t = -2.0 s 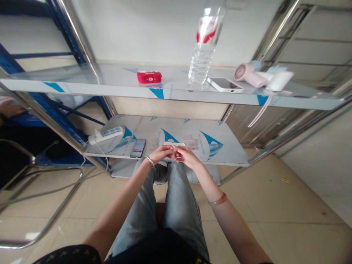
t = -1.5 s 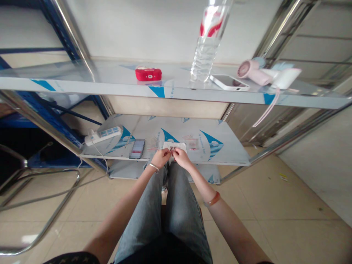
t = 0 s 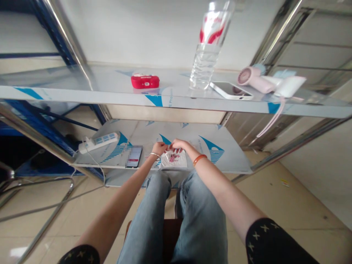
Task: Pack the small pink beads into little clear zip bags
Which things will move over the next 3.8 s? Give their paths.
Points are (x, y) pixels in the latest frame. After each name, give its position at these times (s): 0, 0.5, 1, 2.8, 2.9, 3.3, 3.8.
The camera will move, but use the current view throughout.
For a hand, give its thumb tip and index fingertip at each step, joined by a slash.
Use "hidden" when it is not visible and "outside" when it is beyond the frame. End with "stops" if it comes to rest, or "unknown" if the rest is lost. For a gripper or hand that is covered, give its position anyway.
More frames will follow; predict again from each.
small clear zip bag: (169, 149) (172, 142) (178, 142) (170, 145) stops
left hand: (166, 146)/(167, 149) (172, 148)/(171, 145) (177, 147)/(176, 144) (168, 149)/(170, 144) stops

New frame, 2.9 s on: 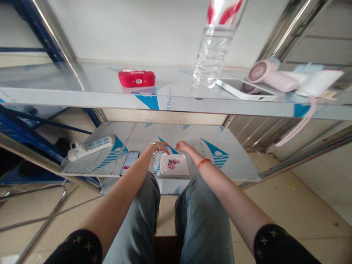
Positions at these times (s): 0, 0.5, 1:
right hand: (174, 147)/(176, 147) (169, 145)/(169, 145) (169, 149)/(171, 148)

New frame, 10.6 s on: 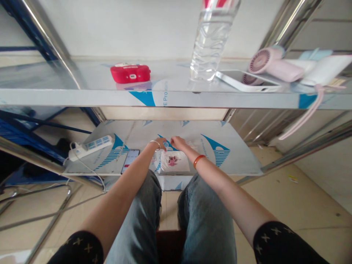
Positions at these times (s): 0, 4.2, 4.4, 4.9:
left hand: (165, 151)/(167, 142) (160, 143)/(162, 144) (161, 142)/(162, 142) (164, 142)/(164, 142)

